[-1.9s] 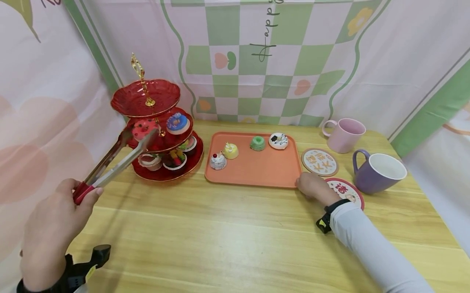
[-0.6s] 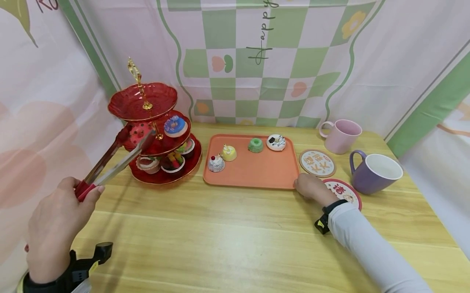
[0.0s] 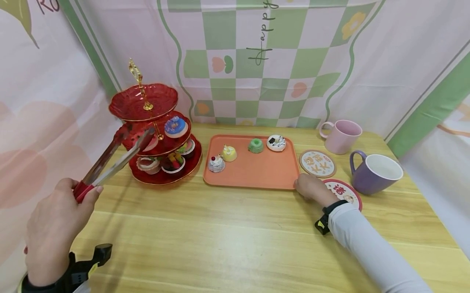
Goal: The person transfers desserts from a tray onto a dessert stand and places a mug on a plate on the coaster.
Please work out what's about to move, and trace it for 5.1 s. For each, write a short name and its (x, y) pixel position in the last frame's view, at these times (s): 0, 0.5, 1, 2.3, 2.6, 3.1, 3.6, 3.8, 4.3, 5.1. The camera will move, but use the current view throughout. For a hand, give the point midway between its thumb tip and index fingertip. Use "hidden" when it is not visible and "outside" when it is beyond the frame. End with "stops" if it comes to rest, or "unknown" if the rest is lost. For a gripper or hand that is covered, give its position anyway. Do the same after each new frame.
metal tongs with red handle: (110, 161) (113, 165) (124, 169) (170, 158) (177, 158) (193, 159) (208, 161) (211, 162) (219, 160) (236, 161)
left hand: (93, 192) (95, 195) (104, 196) (156, 180) (163, 178) (179, 177) (194, 181) (197, 180) (208, 177) (226, 173)

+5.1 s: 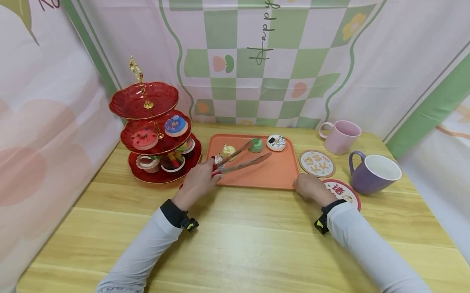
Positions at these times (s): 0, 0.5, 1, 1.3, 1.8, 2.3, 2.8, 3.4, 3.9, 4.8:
metal tongs with red handle: (236, 160) (246, 156) (253, 154) (254, 153) (256, 151) (259, 149) (259, 151) (261, 151) stops
left hand: (226, 172) (236, 168) (244, 164) (248, 163) (251, 162) (254, 161) stops

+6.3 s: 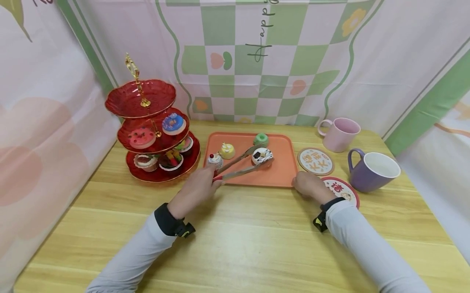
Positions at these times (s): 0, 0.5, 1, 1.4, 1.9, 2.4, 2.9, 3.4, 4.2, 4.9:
metal tongs with red handle: (236, 167) (228, 170) (217, 170) (210, 169) (199, 166) (184, 160) (159, 156) (144, 156) (127, 159) (121, 162)
white donut with chocolate drizzle: (263, 156) (257, 158) (247, 156) (241, 152) (232, 148) (217, 140) (195, 130) (182, 129) (167, 134) (161, 138)
left hand: (229, 179) (219, 184) (206, 185) (196, 185) (185, 184) (169, 173) (145, 178) (131, 177) (113, 182) (105, 186)

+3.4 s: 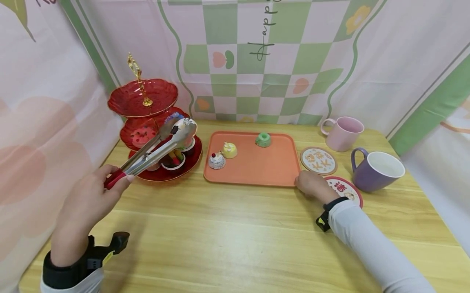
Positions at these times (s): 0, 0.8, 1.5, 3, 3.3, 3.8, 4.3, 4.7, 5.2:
metal tongs with red handle: (146, 155) (130, 158) (124, 161) (139, 158) (148, 160) (168, 167) (175, 170) (180, 172) (184, 171)
white donut with chocolate drizzle: (184, 129) (168, 134) (163, 137) (165, 141) stops
left hand: (133, 177) (116, 181) (107, 185) (123, 180) (132, 180) (148, 184) (158, 185) (164, 185) (169, 186)

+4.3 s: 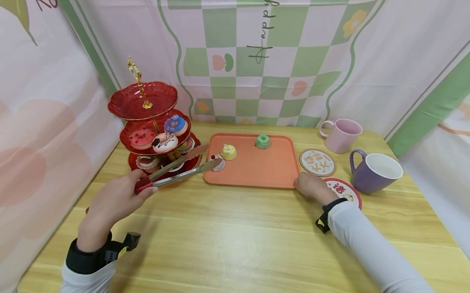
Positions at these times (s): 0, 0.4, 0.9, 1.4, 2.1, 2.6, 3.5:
metal tongs with red handle: (175, 172) (179, 173) (184, 172) (189, 175) (190, 175) (190, 174) (181, 161)
white cream cake with cherry: (217, 163) (217, 163) (217, 163) (217, 163) (217, 163) (216, 162) (215, 144)
left hand: (158, 186) (163, 186) (169, 187) (173, 190) (173, 189) (173, 190) (165, 174)

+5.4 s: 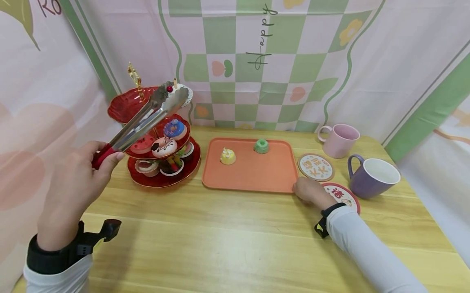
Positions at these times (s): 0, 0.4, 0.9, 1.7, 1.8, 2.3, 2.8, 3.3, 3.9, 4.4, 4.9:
metal tongs with red handle: (138, 127) (132, 125) (123, 128) (124, 128) (124, 128) (125, 127) (162, 136) (179, 148) (193, 162) (201, 170) (204, 172)
white cream cake with cherry: (181, 95) (172, 95) (162, 98) (162, 102) stops
left hand: (122, 154) (114, 153) (106, 156) (106, 157) (106, 158) (107, 158) (142, 161) (161, 171) (178, 181) (187, 186) (189, 187)

